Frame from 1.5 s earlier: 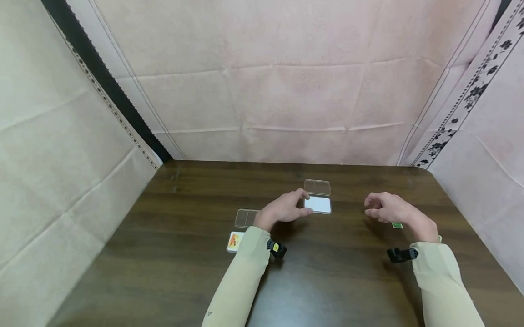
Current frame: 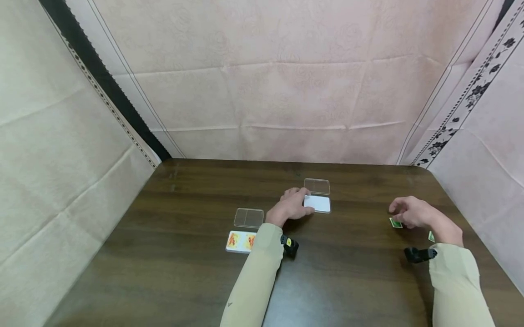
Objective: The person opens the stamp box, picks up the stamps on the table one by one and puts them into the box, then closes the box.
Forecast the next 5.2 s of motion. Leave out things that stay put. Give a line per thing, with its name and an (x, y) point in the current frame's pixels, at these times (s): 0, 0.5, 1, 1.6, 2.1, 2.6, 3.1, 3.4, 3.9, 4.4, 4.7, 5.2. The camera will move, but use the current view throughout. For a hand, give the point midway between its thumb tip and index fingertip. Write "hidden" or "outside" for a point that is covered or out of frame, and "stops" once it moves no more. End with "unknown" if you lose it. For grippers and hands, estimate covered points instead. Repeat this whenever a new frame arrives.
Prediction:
green postage stamp: (395, 223) (395, 222) (395, 222) (396, 223) (396, 224) (394, 222) (387, 220) (381, 219) (374, 219) (364, 217) (359, 217) (351, 214)
right hand: (390, 217) (394, 222) (394, 223) (395, 222) (396, 222) (395, 220) (388, 217) (382, 216) (373, 214) (364, 213) (359, 212) (351, 209)

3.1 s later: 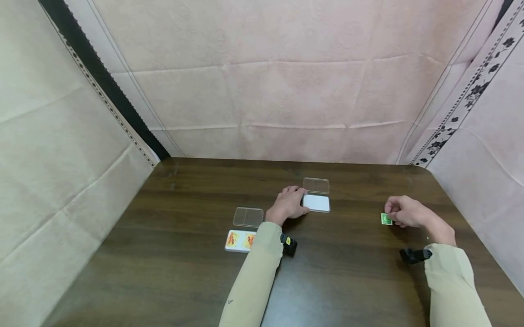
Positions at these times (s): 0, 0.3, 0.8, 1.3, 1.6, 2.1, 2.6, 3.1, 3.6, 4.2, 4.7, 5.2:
green postage stamp: (386, 219) (381, 218) (374, 218) (364, 216) (358, 216) (351, 213) (339, 207) (326, 203) (316, 201) (311, 201) stops
right hand: (388, 217) (382, 215) (373, 214) (363, 212) (359, 212) (351, 208) (338, 202) (326, 198) (316, 198) (311, 197) stops

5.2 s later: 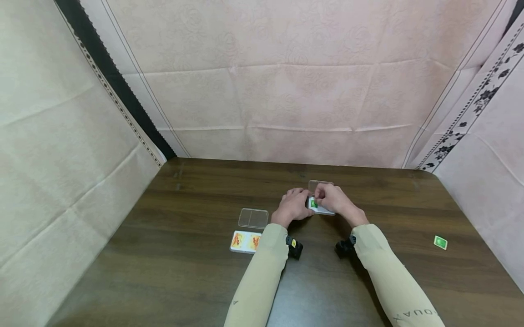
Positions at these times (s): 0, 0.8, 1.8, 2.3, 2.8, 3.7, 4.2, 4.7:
right hand: (315, 200) (325, 200) (341, 204) (356, 203) (366, 208) (390, 213) (405, 218) (416, 223)

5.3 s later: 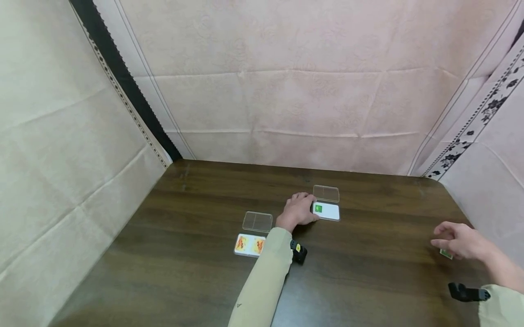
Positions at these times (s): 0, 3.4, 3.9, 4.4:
green postage stamp: (446, 253) (437, 244) (422, 235) (406, 225)
right hand: (431, 238) (440, 244) (425, 235) (407, 224)

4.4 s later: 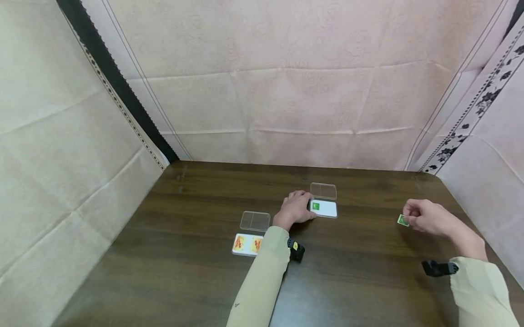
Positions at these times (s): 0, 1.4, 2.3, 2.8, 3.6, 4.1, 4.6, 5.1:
green postage stamp: (403, 221) (362, 209) (342, 208) (332, 209) stops
right hand: (404, 220) (360, 209) (341, 209) (331, 209) (328, 206) (327, 205) (330, 205) (329, 201)

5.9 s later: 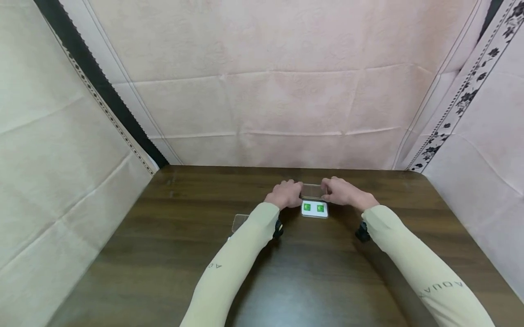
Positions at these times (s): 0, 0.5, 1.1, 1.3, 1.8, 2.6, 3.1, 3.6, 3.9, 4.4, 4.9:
clear plastic stamp box lid: (314, 191) (314, 191) (314, 191) (314, 191) (314, 191) (313, 191) (315, 191) (315, 193) (314, 195) (315, 200) (314, 206)
left hand: (300, 195) (300, 190) (304, 191) (305, 191) (303, 193) (305, 193) (308, 194) (309, 194) (308, 197) (306, 202) (306, 207)
right hand: (321, 194) (319, 192) (316, 192) (316, 192) (315, 192) (314, 193) (317, 193) (318, 194) (317, 197) (315, 202) (315, 207)

